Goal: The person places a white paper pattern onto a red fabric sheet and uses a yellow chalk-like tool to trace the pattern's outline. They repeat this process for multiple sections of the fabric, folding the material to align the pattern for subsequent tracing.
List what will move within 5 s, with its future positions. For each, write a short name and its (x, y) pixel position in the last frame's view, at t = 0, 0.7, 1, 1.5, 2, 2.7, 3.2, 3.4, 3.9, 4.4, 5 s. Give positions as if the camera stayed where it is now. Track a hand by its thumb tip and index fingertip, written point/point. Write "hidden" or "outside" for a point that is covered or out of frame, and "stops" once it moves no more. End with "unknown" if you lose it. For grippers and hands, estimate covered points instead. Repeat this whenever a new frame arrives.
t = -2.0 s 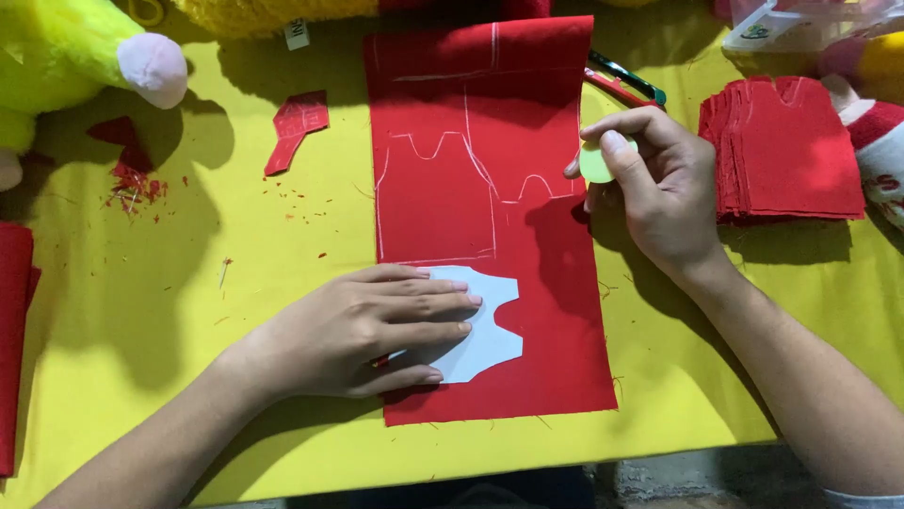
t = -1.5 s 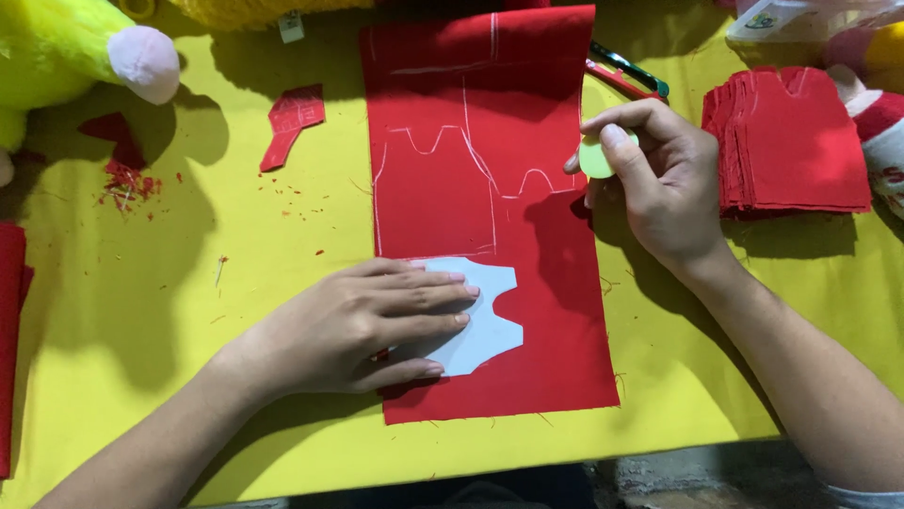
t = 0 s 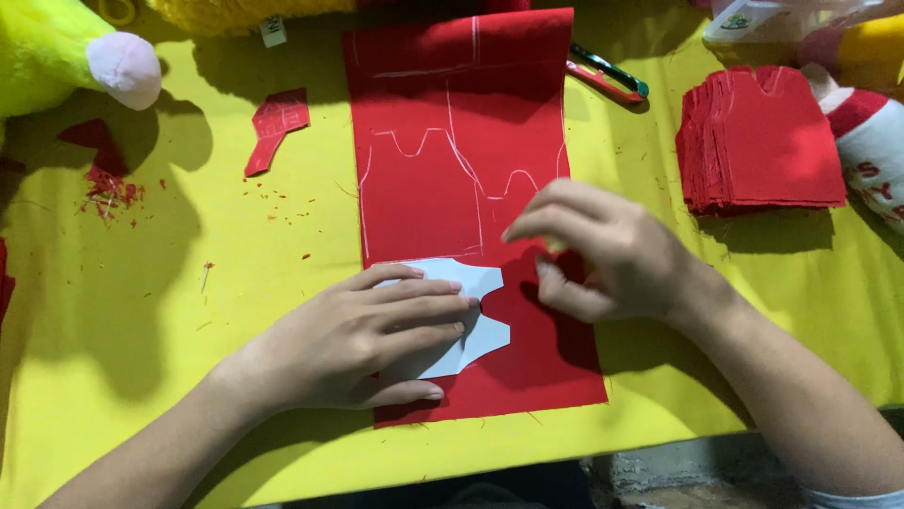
white paper vest pattern: (441, 317) (448, 312) (486, 341) (504, 328) (521, 325) (536, 322) stops
yellow tailor's chalk: (555, 245) (554, 239) hidden hidden hidden (606, 212) (601, 212) (601, 210) (601, 206) (599, 199) (600, 198)
left hand: (447, 397)/(465, 327) (437, 383)/(473, 349) (463, 411)/(482, 409) (470, 388)/(472, 357) (478, 417)/(514, 337) (493, 427)/(538, 344) (493, 420)/(536, 339) (493, 420)/(536, 339) (487, 426)/(531, 349) stops
right hand: (538, 259)/(515, 235) (512, 246)/(506, 230) (503, 280)/(484, 249) (515, 305)/(552, 285) (534, 311)/(525, 268) (548, 223)/(546, 210) (544, 217)/(543, 211) (545, 214)/(544, 208) (546, 208)/(545, 207) (554, 198)/(545, 200) (556, 198)/(549, 199)

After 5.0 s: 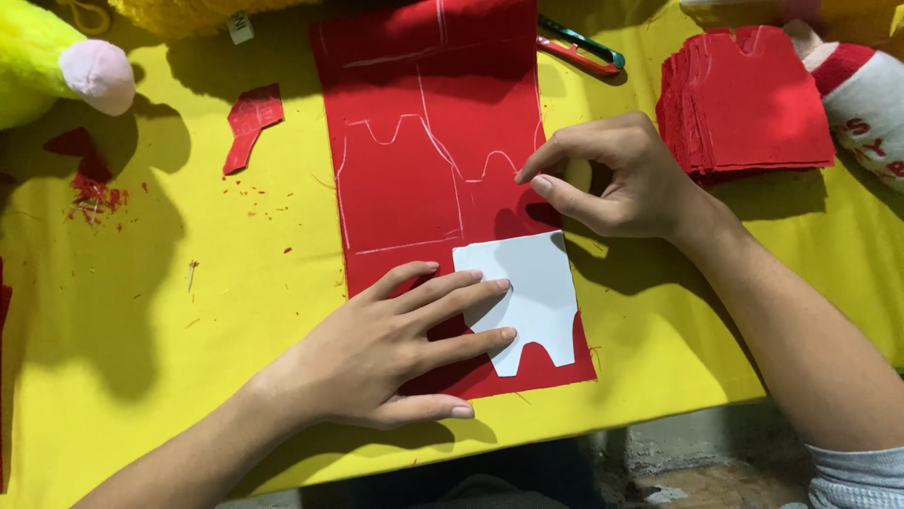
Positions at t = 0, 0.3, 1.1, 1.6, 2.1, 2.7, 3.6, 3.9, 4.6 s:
white paper vest pattern: (517, 300) (515, 300) (516, 301) (513, 301) (515, 302) (517, 304) (347, 320) (379, 321) (407, 327)
yellow tailor's chalk: (576, 174) (576, 175) (511, 243) (470, 285) (467, 290) hidden hidden (557, 200) (525, 197)
left hand: (470, 411)/(513, 334) (470, 410)/(511, 337) (467, 408)/(514, 331) (378, 230)/(380, 190) (410, 274)/(402, 210) (408, 280)/(408, 215) (352, 247)/(380, 240) (408, 315)/(408, 266) (513, 444)/(448, 336)
right hand: (532, 177)/(526, 179) (530, 179)/(524, 181) (524, 194)/(513, 197) (466, 305)/(464, 297) (461, 310)/(458, 300) (504, 318)/(501, 233) (500, 283)/(507, 272) (516, 201)/(521, 210) (493, 204)/(506, 211)

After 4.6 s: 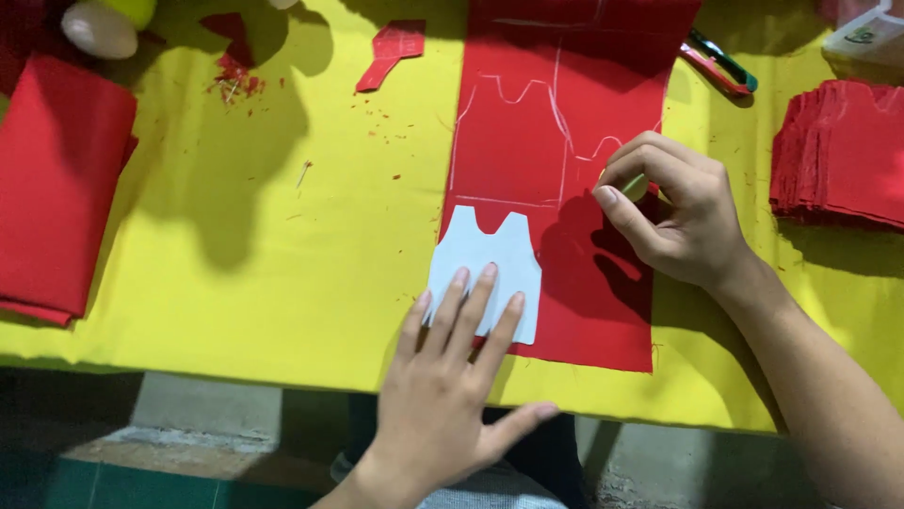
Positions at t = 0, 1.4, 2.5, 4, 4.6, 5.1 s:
white paper vest pattern: (484, 277) (487, 288) (485, 287) (566, 291) (583, 247) (603, 270)
yellow tailor's chalk: (631, 187) (624, 187) (565, 233) (642, 135) (670, 113) (672, 172)
left hand: (559, 409)/(522, 295) (530, 380)/(526, 290) (531, 378)/(526, 289) (573, 321)/(592, 245) (571, 301)/(580, 216) (601, 336)/(613, 280)
right hand: (597, 185)/(607, 195) (596, 196)/(599, 195) (563, 235)/(565, 211) (655, 119)/(647, 109) (695, 102)/(689, 101) (724, 143)/(692, 170)

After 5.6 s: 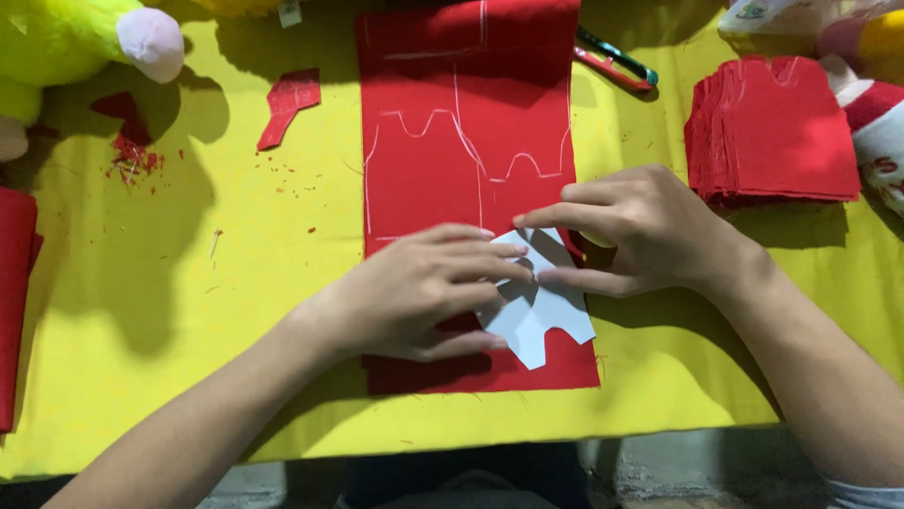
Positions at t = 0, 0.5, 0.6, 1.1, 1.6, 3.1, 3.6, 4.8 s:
yellow tailor's chalk: (599, 238) hidden hidden hidden hidden hidden hidden (503, 334)
left hand: (508, 350)/(499, 309) (466, 281)/(483, 216) (462, 284)/(487, 218) (461, 325)/(503, 217) (462, 326)/(501, 222) (460, 322)/(498, 244) (461, 325)/(495, 245) (466, 322)/(488, 256)
right hand: (537, 279)/(521, 227) (532, 319)/(543, 236) (526, 314)/(507, 237) (512, 318)/(491, 255) (512, 317)/(494, 256) (514, 317)/(499, 252) (514, 319)/(496, 253) (507, 349)/(489, 327)

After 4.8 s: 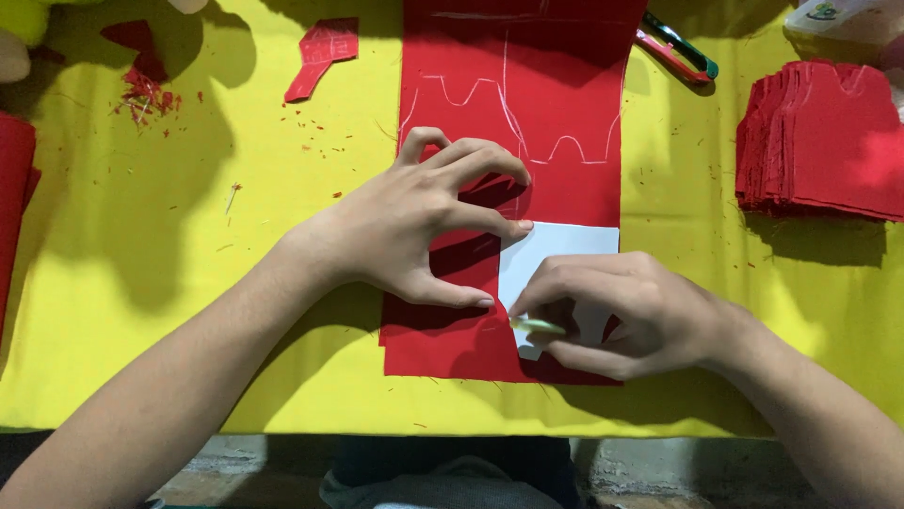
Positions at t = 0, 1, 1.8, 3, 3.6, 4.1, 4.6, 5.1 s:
white paper vest pattern: (557, 287) (558, 286) (563, 292) (437, 325) (451, 326) stops
yellow tailor's chalk: (537, 325) (530, 343) (641, 153) (609, 160) (602, 163) stops
left hand: (494, 309)/(524, 242) (495, 311)/(521, 244) (517, 355)/(565, 291) (420, 454)/(464, 333) (419, 467)/(452, 335) (428, 454)/(452, 338) (430, 449)/(448, 342) (431, 445)/(449, 342)
right hand: (539, 341)/(523, 317) (521, 365)/(549, 351) (625, 160)/(633, 171) (594, 167)/(610, 182) (588, 172)/(607, 186) stops

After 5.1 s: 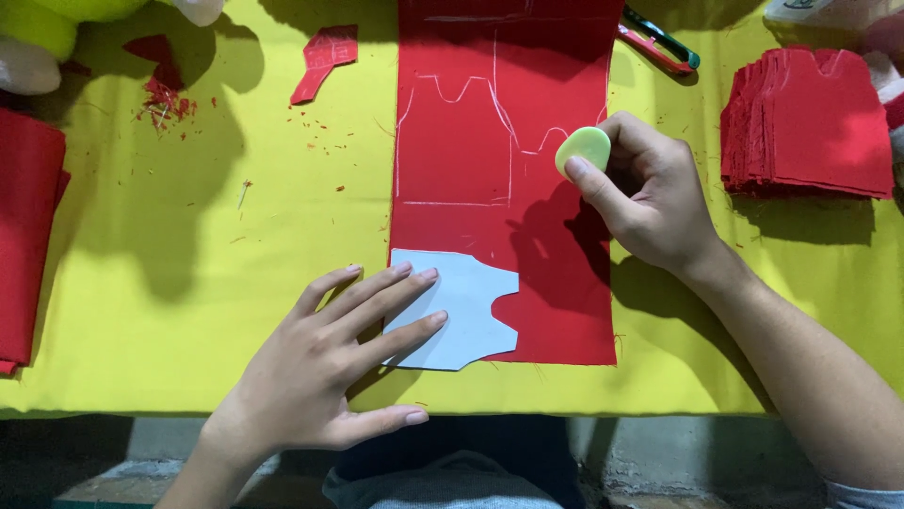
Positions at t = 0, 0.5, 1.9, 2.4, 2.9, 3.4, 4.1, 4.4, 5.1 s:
white paper vest pattern: (449, 310) (448, 308) (447, 303) (449, 295) (448, 298) (447, 299) (509, 288) (546, 265) (545, 263)
yellow tailor's chalk: (583, 153) (582, 153) (581, 155) (582, 156) (581, 156) (580, 157) (586, 151) (604, 143) (589, 223)
left hand: (430, 417)/(446, 321) (429, 412)/(444, 320) (470, 440)/(473, 323) (476, 428)/(476, 314) (473, 426)/(476, 314) (474, 423)/(475, 314) (529, 388)/(530, 314) (559, 370)/(562, 311) (511, 304)/(496, 265)
right hand: (570, 161)/(589, 177) (569, 162)/(588, 175) (569, 164)/(595, 180) (568, 165)/(593, 180) (568, 164)/(594, 181) (567, 166)/(592, 181) (574, 158)/(592, 175) (588, 158)/(594, 162) (570, 237)/(570, 214)

